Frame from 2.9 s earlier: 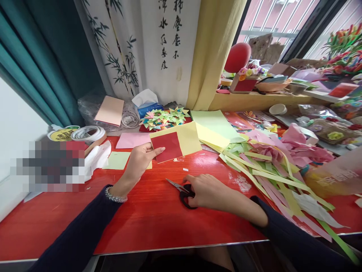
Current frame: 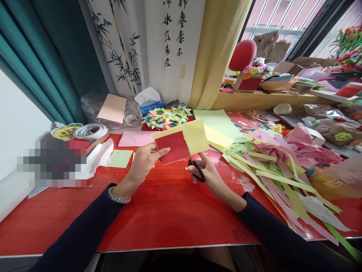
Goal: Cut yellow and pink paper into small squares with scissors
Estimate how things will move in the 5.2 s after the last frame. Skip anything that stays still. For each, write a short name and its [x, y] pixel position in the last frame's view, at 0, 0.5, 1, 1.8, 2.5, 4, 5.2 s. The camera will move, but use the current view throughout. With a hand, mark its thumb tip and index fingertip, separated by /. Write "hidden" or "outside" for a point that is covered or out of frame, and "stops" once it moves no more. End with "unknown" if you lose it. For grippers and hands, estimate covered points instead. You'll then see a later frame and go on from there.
black-handled scissors: [194, 164] [195, 164] [196, 163] [199, 162] [201, 160] [194, 165] [204, 152]
red square template: [172, 148] [175, 150] [177, 152] [179, 155] [182, 158] [177, 183] [181, 157]
yellow paper pieces: [189, 135] [189, 137] [189, 137] [184, 138] [181, 142] [182, 163] [195, 149]
left hand: [170, 149]/[169, 149] [173, 150]/[173, 150] [175, 152]/[175, 151] [178, 156]/[177, 155] [180, 159]/[177, 161] [175, 178]/[172, 181] [177, 162]/[171, 165]
right hand: [187, 166]/[191, 158] [189, 164]/[194, 161] [189, 162]/[194, 170] [193, 159]/[196, 167] [196, 156]/[195, 162] [187, 173]/[187, 153] [198, 158]/[198, 141]

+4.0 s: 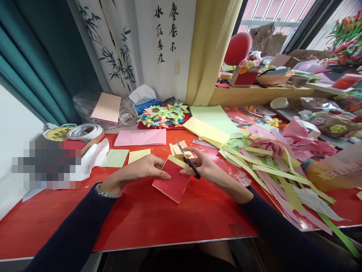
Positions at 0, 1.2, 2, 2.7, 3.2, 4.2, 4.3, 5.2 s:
black-handled scissors: [189, 162] [199, 149] [195, 154] [195, 154] [206, 144] [194, 161] stops
red square template: [172, 181] [177, 155] [175, 162] [175, 162] [173, 159] [165, 146] [166, 146] [170, 151]
yellow paper pieces: [177, 161] [190, 146] [188, 159] [188, 159] [188, 154] [178, 136] [178, 136] [184, 143]
left hand: [170, 176]/[167, 179] [173, 160]/[166, 163] [168, 164]/[165, 169] [167, 164]/[168, 166] [168, 163]/[165, 165] [162, 153]/[160, 155] [162, 153]/[159, 155] [167, 158]/[165, 160]
right hand: [182, 170]/[182, 150] [192, 154]/[193, 138] [190, 160]/[188, 148] [189, 161]/[188, 148] [201, 148]/[196, 143] [188, 165]/[184, 165] [188, 165]/[185, 167] [186, 161]/[182, 152]

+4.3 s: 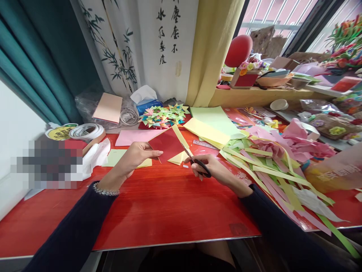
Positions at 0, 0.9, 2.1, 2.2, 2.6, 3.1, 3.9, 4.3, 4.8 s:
black-handled scissors: [195, 162] [195, 161] [196, 162] [196, 162] [195, 161] [205, 152] [207, 178] stops
red square template: [167, 146] [172, 151] [176, 156] [176, 157] [177, 159] [168, 186] stops
yellow paper pieces: [179, 137] [185, 143] [187, 146] [187, 146] [186, 148] [169, 188] stops
yellow paper scraps: [179, 158] [179, 158] [179, 158] [179, 158] [179, 158] [179, 158] [177, 155] [176, 154] [224, 153]
left hand: [164, 153]/[161, 155] [168, 158]/[166, 160] [174, 165]/[174, 161] [173, 165]/[175, 162] [174, 166]/[173, 167] [159, 186]/[153, 186] [165, 163]/[168, 158] [166, 161]/[173, 160] [163, 161]/[166, 161]
right hand: [189, 165]/[186, 167] [187, 161]/[183, 153] [187, 162]/[187, 147] [188, 162]/[187, 148] [187, 162]/[185, 149] [199, 160]/[201, 149] unknown

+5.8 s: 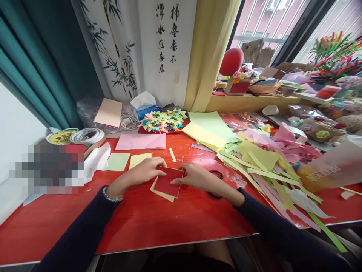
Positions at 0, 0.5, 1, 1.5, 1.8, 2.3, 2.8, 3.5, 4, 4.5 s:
red square template: [169, 182] [181, 170] [180, 173] [181, 166] [181, 159] [176, 155] [175, 183] stops
yellow paper pieces: [163, 193] [164, 191] [167, 188] [169, 174] [169, 167] [165, 165] [142, 161] [141, 162] [149, 152] [151, 155]
stack of yellow paper squares: [139, 160] [139, 160] [139, 160] [139, 160] [139, 160] [139, 160] [139, 163] [139, 166] [149, 153] [151, 156]
left hand: [166, 173]/[164, 172] [161, 188]/[159, 180] [165, 182]/[162, 177] [168, 157]/[171, 160] [173, 161]/[171, 151] [165, 157]/[164, 153] [138, 162]/[133, 156] [142, 167]/[133, 161] [146, 154]/[145, 148] [148, 156]/[147, 147]
right hand: [172, 181]/[179, 175] [183, 170]/[184, 168] [182, 172]/[187, 171] [183, 164]/[185, 161] [184, 158]/[183, 152] [185, 153]/[192, 160] [179, 169]/[184, 168] [144, 159]/[147, 159] [158, 151]/[159, 152] [161, 156]/[159, 157]

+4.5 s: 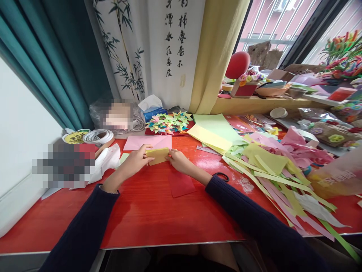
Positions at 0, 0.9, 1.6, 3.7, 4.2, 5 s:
yellow paper pieces: [158, 156] [153, 161] stops
left hand: [155, 156]/[154, 148] [149, 156]/[154, 152] [152, 152]/[154, 144] [200, 128]/[198, 125] unknown
right hand: [167, 156]/[165, 158] [179, 217]/[176, 198] [202, 147]/[201, 139] [214, 146]/[210, 145] stops

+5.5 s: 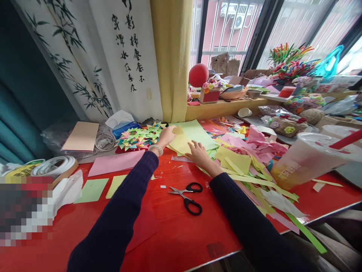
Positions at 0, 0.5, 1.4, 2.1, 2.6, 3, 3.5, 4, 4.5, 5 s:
long yellow paper sheets: [180, 141] [158, 138] [159, 167] [161, 168] [162, 168] stops
left hand: [176, 134]/[177, 129] [138, 139]/[136, 130] [140, 171]/[137, 160] [142, 171]/[142, 163] [142, 173]/[143, 162] [143, 173]/[145, 162] [140, 172]/[141, 166] [141, 173]/[143, 169] [136, 176]/[139, 174] [139, 173]/[141, 164]
right hand: [187, 151]/[189, 142] [183, 138]/[193, 125] [184, 163]/[183, 149] [184, 163]/[179, 160] [184, 167]/[179, 158] [185, 167]/[181, 154] [186, 166]/[182, 154] [186, 166]/[181, 157] [186, 167]/[183, 153] [185, 166]/[182, 160]

